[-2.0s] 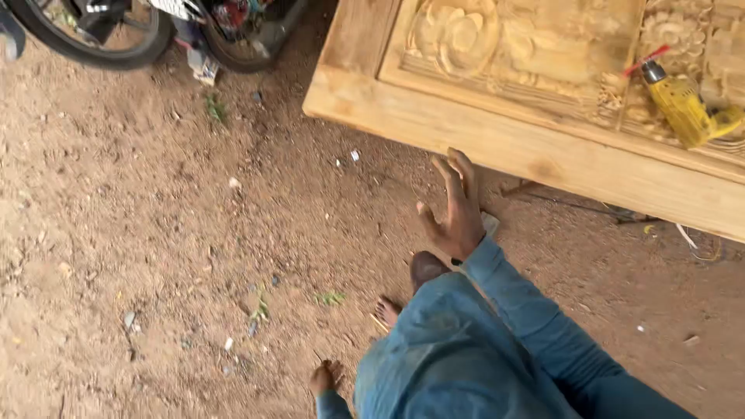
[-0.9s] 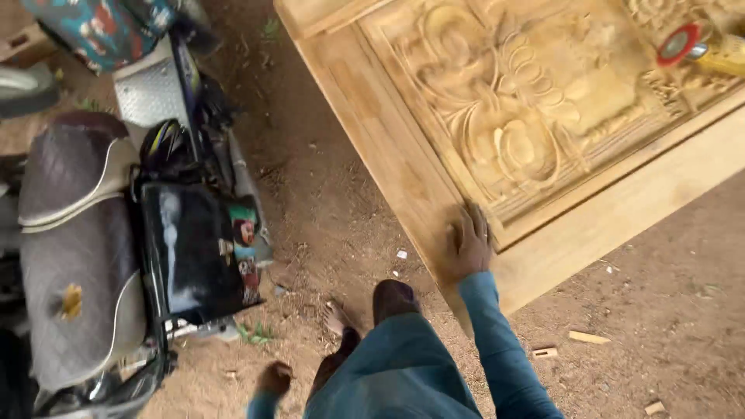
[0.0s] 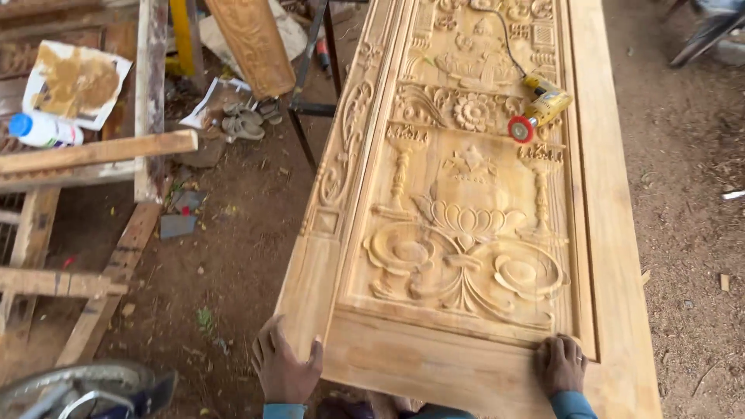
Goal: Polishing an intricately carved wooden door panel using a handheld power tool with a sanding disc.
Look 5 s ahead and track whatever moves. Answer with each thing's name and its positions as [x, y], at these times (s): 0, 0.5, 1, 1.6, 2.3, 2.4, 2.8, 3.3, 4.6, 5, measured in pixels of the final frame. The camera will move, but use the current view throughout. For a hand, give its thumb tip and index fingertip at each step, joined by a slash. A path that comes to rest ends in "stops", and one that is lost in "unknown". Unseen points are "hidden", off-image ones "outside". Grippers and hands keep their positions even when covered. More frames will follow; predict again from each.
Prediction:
long carved wooden frame plank: [346, 145] [352, 122] [344, 124] [334, 125] [340, 123] [340, 123] [340, 123] [340, 123] [378, 10] [381, 2]
left hand: [314, 338]/[286, 316] [317, 294]/[290, 263] [289, 305]/[283, 268] [245, 275]/[256, 272] [219, 215]/[226, 212] [222, 210]/[230, 207] [262, 110]/[268, 108] [306, 39]/[308, 42] outside outside
right hand: [540, 347]/[547, 338] [371, 341]/[386, 333] [262, 341]/[335, 324] [254, 338]/[316, 312] [273, 255]/[300, 264] [275, 237]/[296, 245] [335, 98]/[337, 104] [346, 28]/[346, 33] [338, 55]/[334, 62] [353, 47]/[350, 54]

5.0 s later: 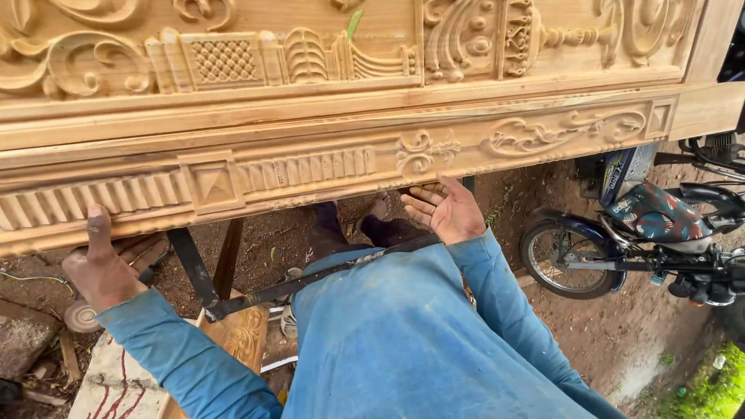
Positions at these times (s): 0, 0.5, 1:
long carved wooden frame plank: [279, 175] [307, 172] [292, 166]
left hand: [99, 211]/[117, 228] [147, 215]/[141, 217] [116, 216]/[128, 225]
right hand: [445, 173]/[424, 179] [437, 175]/[423, 177] [427, 176]/[412, 167]

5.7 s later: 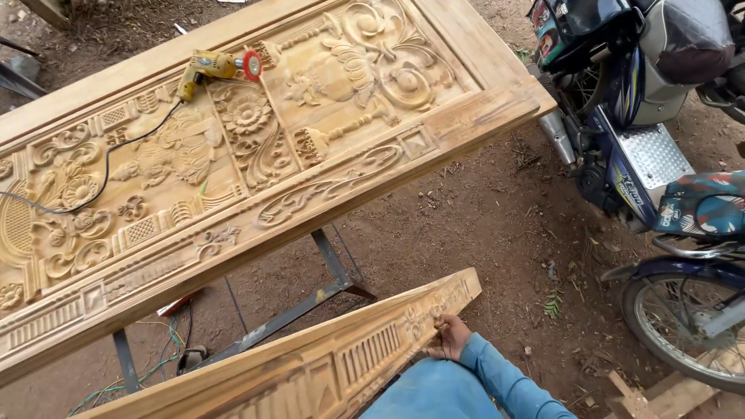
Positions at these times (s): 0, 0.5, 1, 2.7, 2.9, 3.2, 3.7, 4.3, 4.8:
long carved wooden frame plank: [314, 372] [391, 391] outside outside outside outside outside outside outside
right hand: [439, 324]/[429, 332] [435, 288]/[432, 293] [387, 398]/[390, 376] outside outside outside outside outside [220, 288]/[209, 267]

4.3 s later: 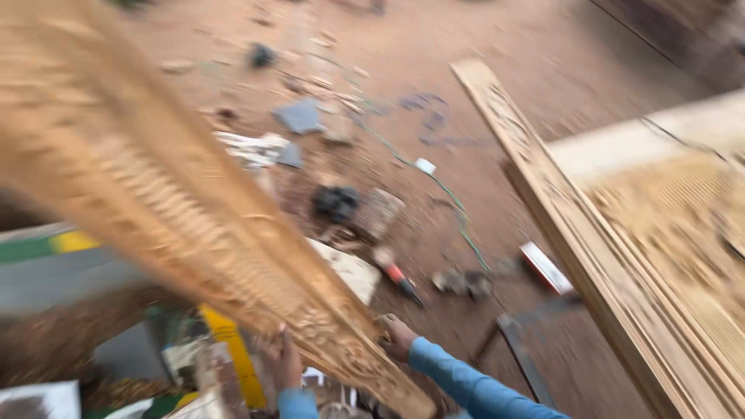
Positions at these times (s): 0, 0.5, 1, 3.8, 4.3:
long carved wooden frame plank: [198, 221] [340, 340] stops
long carved wooden frame plank: [576, 239] [576, 239] [640, 329] outside [567, 376]
left hand: [283, 326]/[277, 326] outside [541, 394]/[526, 383] outside/[696, 394] [562, 384]/[580, 367]
right hand: [377, 338]/[376, 322] outside outside outside outside

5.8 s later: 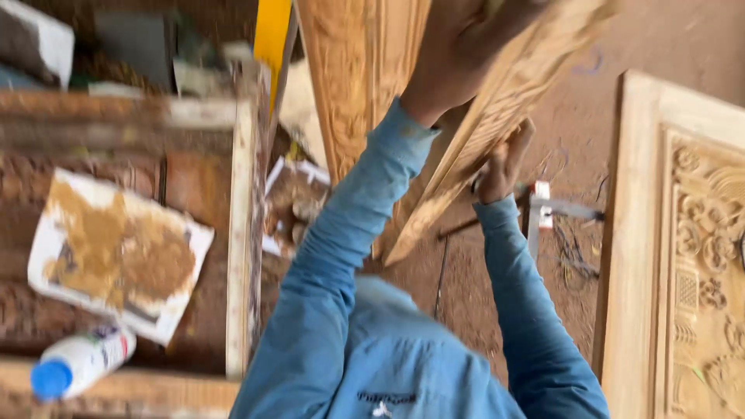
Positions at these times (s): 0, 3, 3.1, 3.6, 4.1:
long carved wooden frame plank: [489, 128] outside stops
left hand: [539, 30]/outside [286, 242]/[267, 237] [296, 221]/[274, 213] [386, 159]/[370, 146] [481, 305]/[487, 289]
right hand: [495, 147]/[516, 121] [412, 58]/[473, 5] [427, 105]/[476, 65] [462, 310]/[477, 302] [484, 409]/[493, 415]

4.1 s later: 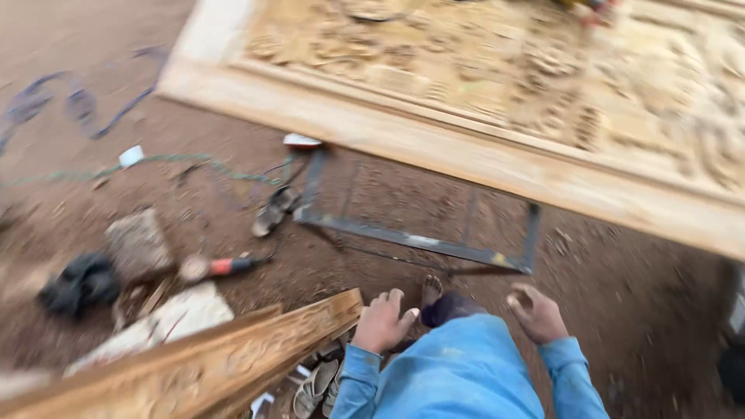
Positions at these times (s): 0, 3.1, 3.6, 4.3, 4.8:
yellow drill with red sanding disc: [588, 7] hidden hidden [444, 109] [439, 102]
left hand: [414, 313]/[398, 295] outside outside [255, 62]/[232, 52] [291, 108]/[269, 108]

